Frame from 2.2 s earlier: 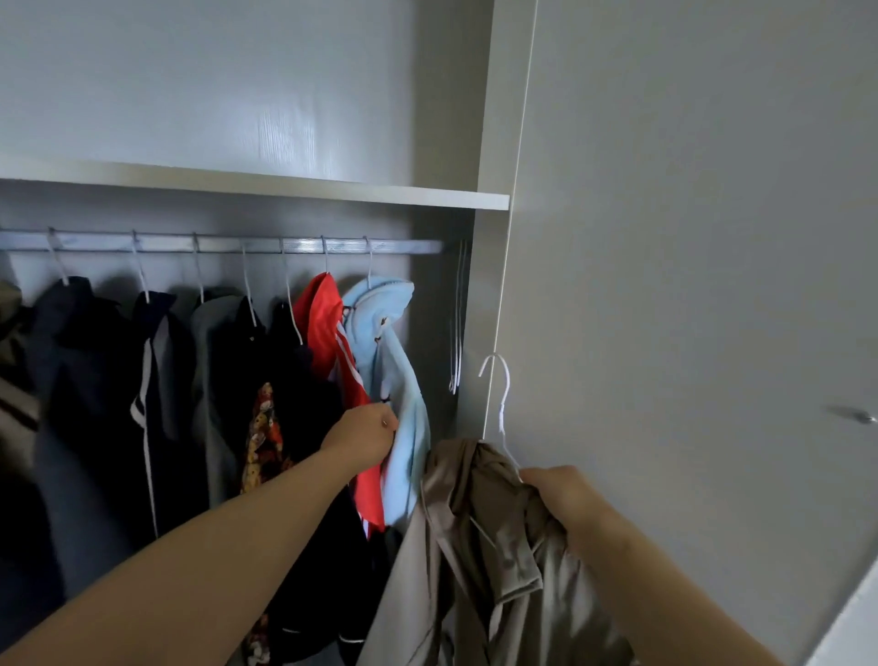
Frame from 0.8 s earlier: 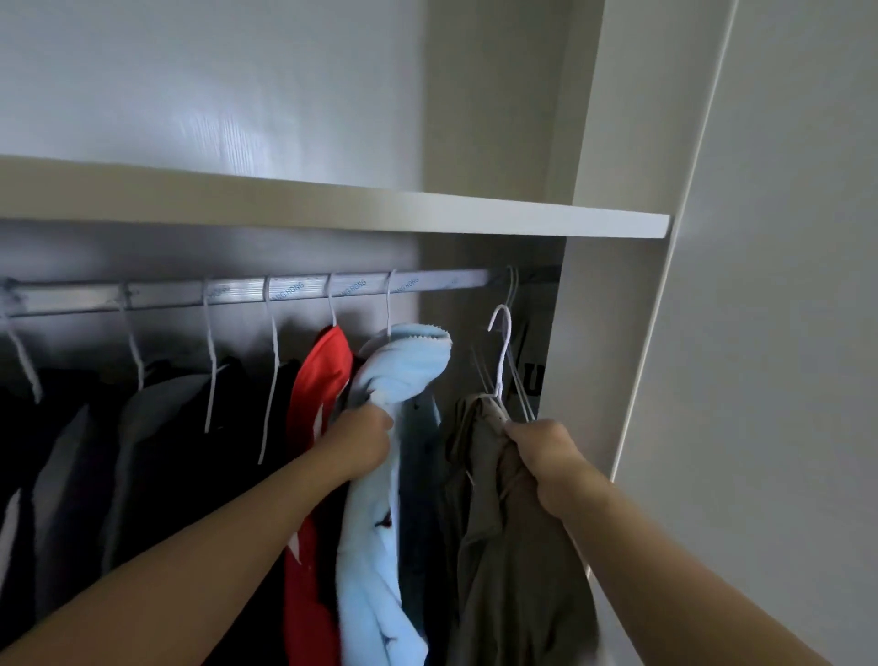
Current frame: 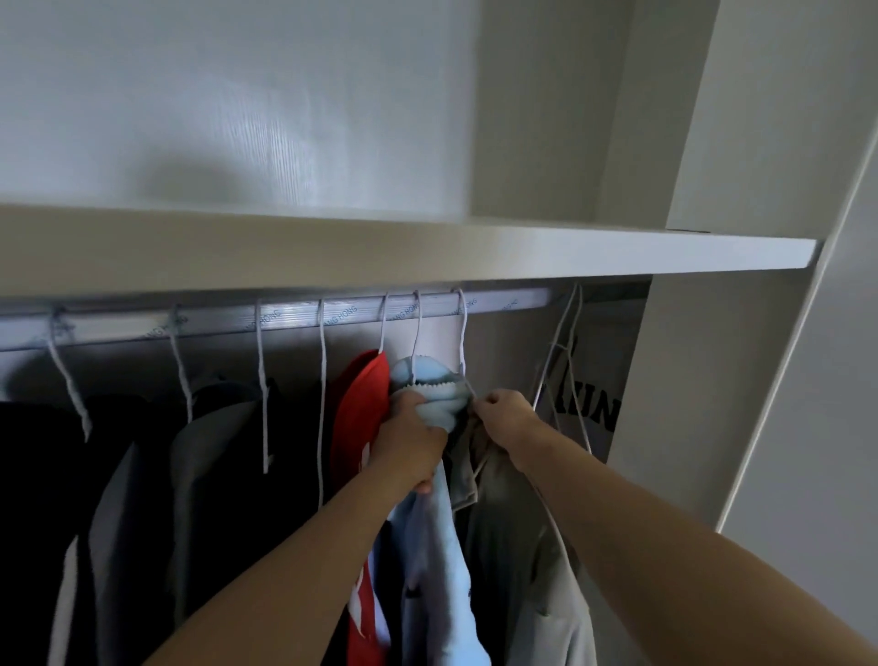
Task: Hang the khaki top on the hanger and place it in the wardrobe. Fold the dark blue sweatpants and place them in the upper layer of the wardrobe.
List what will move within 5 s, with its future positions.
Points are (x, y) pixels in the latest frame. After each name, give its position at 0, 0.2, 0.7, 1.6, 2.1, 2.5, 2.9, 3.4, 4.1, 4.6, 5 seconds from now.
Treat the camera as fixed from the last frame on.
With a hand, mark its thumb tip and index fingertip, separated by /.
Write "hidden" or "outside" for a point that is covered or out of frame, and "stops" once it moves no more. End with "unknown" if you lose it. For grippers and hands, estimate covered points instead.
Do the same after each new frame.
khaki top on a white hanger: (521, 549) (525, 571) outside hidden hidden hidden hidden hidden hidden hidden hidden
light blue fleece top on a hanger: (436, 515) (441, 534) (456, 540) hidden hidden hidden hidden hidden hidden hidden hidden
left hand: (430, 426)/(432, 400) (438, 430)/(441, 398) (557, 504)/(569, 492) unknown
right hand: (472, 402)/(476, 418) (473, 406)/(475, 415) (571, 522)/(567, 529) unknown

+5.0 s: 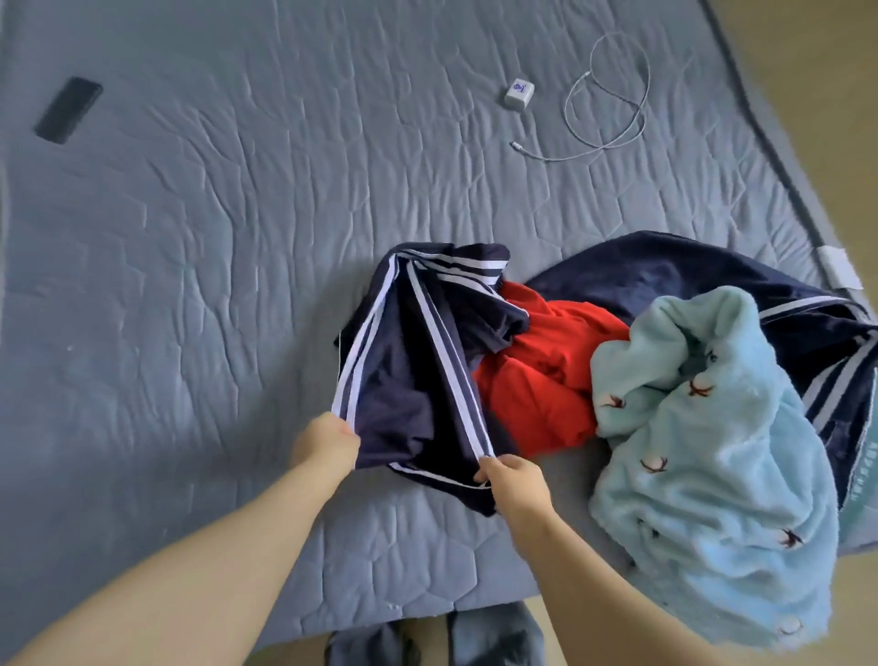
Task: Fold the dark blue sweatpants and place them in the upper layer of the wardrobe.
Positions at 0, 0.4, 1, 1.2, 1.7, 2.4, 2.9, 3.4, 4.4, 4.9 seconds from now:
dark blue sweatpants with white stripes: (418, 371) (340, 394) (331, 393) (331, 393) (297, 412) outside hidden hidden hidden hidden
left hand: (339, 442)/(344, 446) (163, 501)/(179, 500) (226, 453)/(236, 434) (291, 411)/(272, 390) (262, 341)/(272, 317) unknown
right hand: (481, 463)/(475, 479) (293, 539)/(292, 561) (304, 482)/(304, 485) (338, 441)/(333, 444) (327, 263)/(299, 294) unknown

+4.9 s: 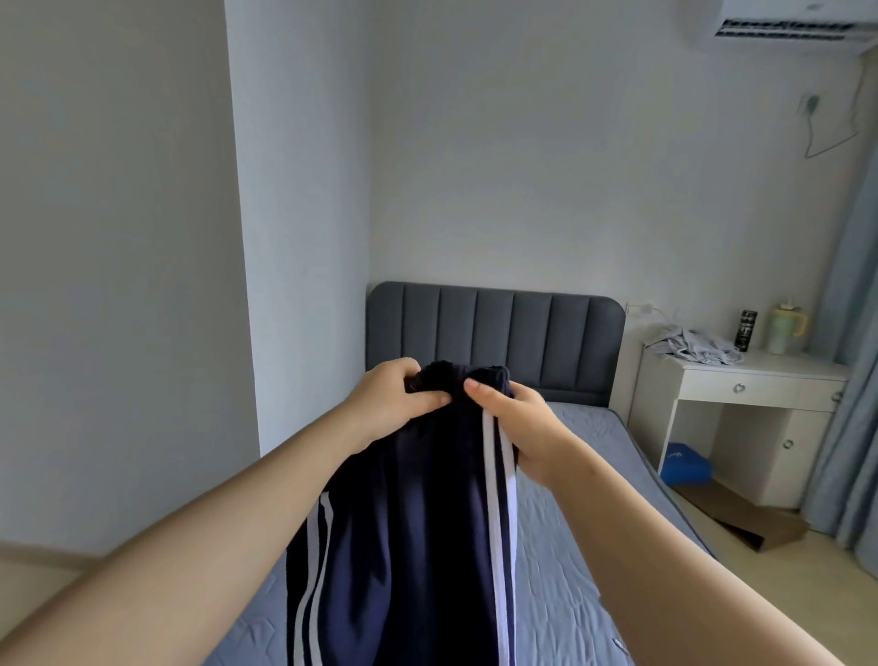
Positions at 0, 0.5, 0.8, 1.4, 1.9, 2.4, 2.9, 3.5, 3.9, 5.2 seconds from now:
dark blue sweatpants with white stripes: (412, 529) (458, 541) (447, 534) (453, 535) (474, 441) (485, 325) (489, 313) (488, 349) (495, 368) (472, 449)
left hand: (450, 394)/(428, 394) (417, 464)/(412, 458) (420, 432)/(420, 423) (386, 461)/(399, 462) (420, 253)/(420, 245) (427, 147)/(435, 115) (419, 160)/(418, 179) (481, 203)/(468, 201) (510, 231)/(500, 184) (429, 328)/(443, 297)
right hand: (460, 386)/(458, 388) (520, 393)/(517, 390) (505, 412)/(488, 400) (523, 388)/(547, 393) (588, 293)/(609, 302) (641, 128)/(675, 114) (640, 156)/(602, 174) (524, 203)/(533, 197) (521, 167)/(485, 192) (485, 305)/(486, 291)

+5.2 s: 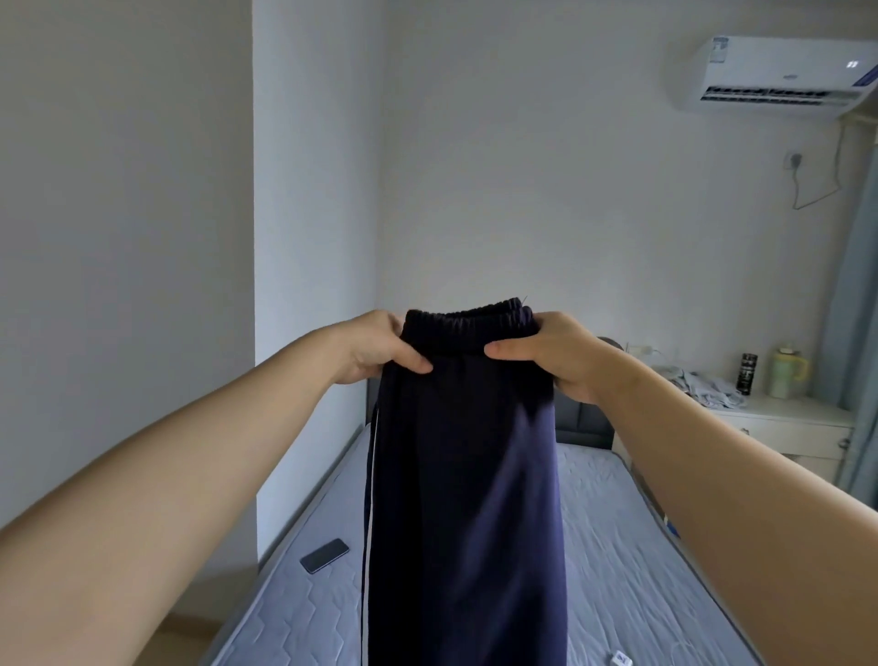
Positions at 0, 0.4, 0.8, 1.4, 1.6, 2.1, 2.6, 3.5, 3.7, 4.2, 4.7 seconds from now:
dark blue sweatpants with white stripes: (466, 494) (454, 513) (462, 453) (458, 488) (447, 582) outside outside outside outside outside outside
left hand: (428, 374)/(442, 345) (437, 378)/(427, 364) (449, 315)/(436, 304) (440, 374)/(427, 355) (420, 466)/(408, 447) outside outside outside outside outside outside
right hand: (481, 354)/(481, 340) (481, 379)/(494, 365) (493, 324)/(508, 314) (486, 384)/(504, 369) (473, 471)/(492, 461) outside outside outside outside outside outside

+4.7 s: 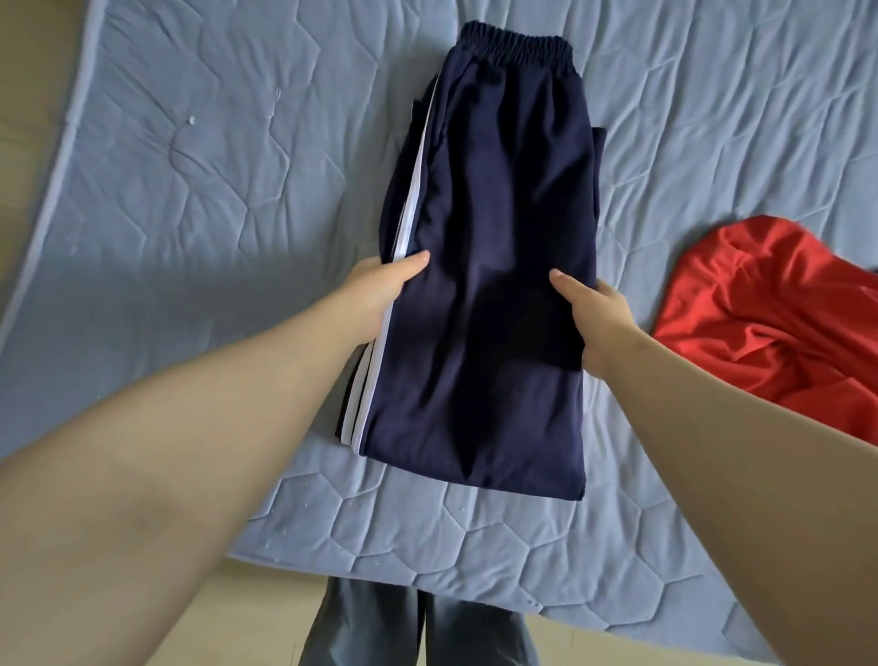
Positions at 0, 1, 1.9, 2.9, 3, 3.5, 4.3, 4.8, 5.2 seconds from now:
dark blue sweatpants with white stripes: (483, 275) (451, 365) (452, 418) (446, 427) (446, 423) (449, 438) (438, 448) (328, 473) hidden
left hand: (430, 254)/(423, 263) (358, 447)/(349, 413) (388, 389)/(383, 374) (382, 385)/(352, 351) (380, 380)/(334, 364) (375, 452)/(361, 433) (394, 398)/(380, 391) (198, 386)/(215, 349) unknown
right hand: (546, 271)/(551, 278) (549, 467)/(555, 438) (526, 421)/(530, 399) (528, 404)/(544, 380) (537, 391)/(564, 387) (511, 477)/(507, 464) (498, 419)/(513, 410) (452, 368)/(470, 333) unknown

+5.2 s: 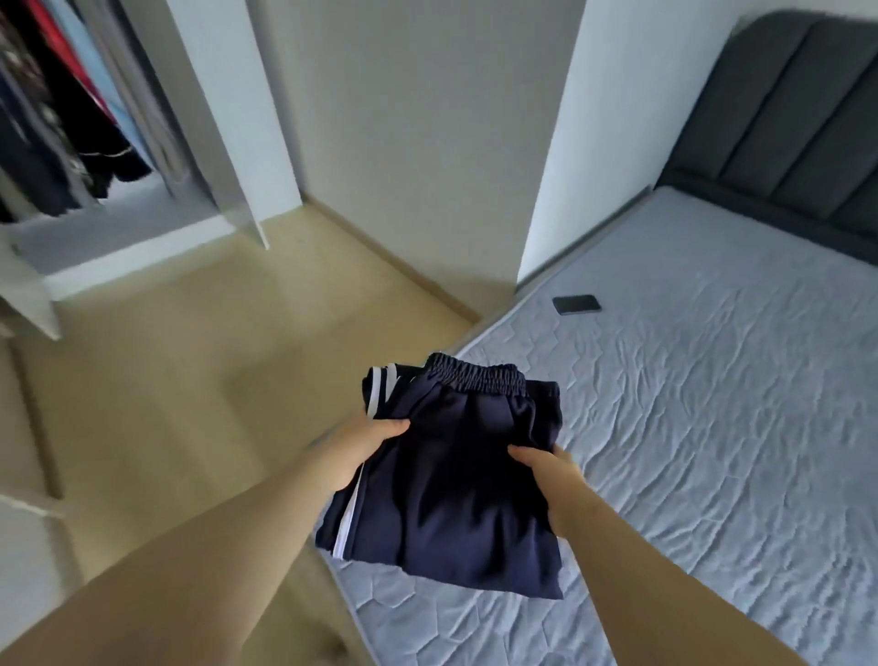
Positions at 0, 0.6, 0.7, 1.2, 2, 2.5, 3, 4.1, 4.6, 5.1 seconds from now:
dark blue sweatpants with white stripes: (453, 478) (30, 337) outside outside outside outside outside outside outside outside
left hand: (411, 424)/(408, 421) outside outside outside outside outside outside outside outside outside
right hand: (504, 451)/(510, 442) (74, 284)/(93, 282) (14, 264)/(44, 268) outside outside outside outside outside outside outside

